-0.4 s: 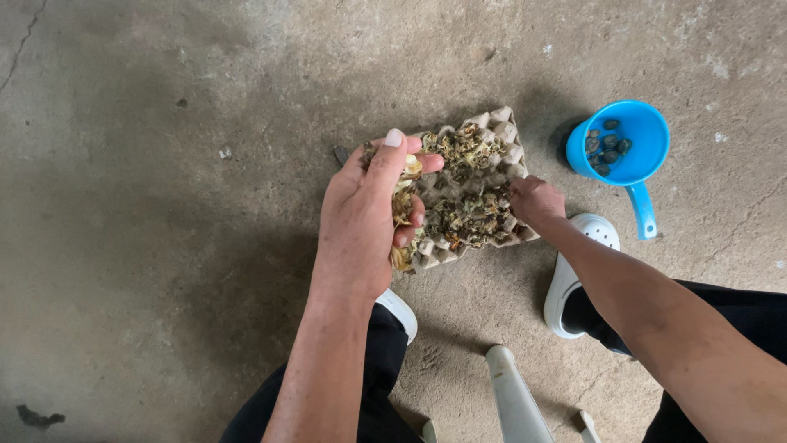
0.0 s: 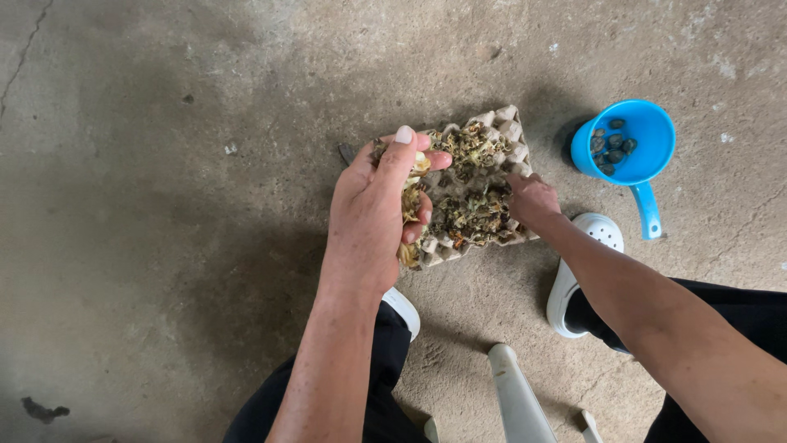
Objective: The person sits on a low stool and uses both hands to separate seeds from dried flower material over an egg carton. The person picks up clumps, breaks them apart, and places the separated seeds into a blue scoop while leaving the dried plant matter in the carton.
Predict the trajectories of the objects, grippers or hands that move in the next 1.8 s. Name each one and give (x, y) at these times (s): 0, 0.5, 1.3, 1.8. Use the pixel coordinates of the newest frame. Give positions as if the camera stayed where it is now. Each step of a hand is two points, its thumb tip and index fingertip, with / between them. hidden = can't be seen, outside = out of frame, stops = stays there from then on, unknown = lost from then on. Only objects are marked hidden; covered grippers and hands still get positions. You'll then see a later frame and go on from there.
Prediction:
right hand: (513, 199)/(513, 183) (484, 216)/(465, 207) stops

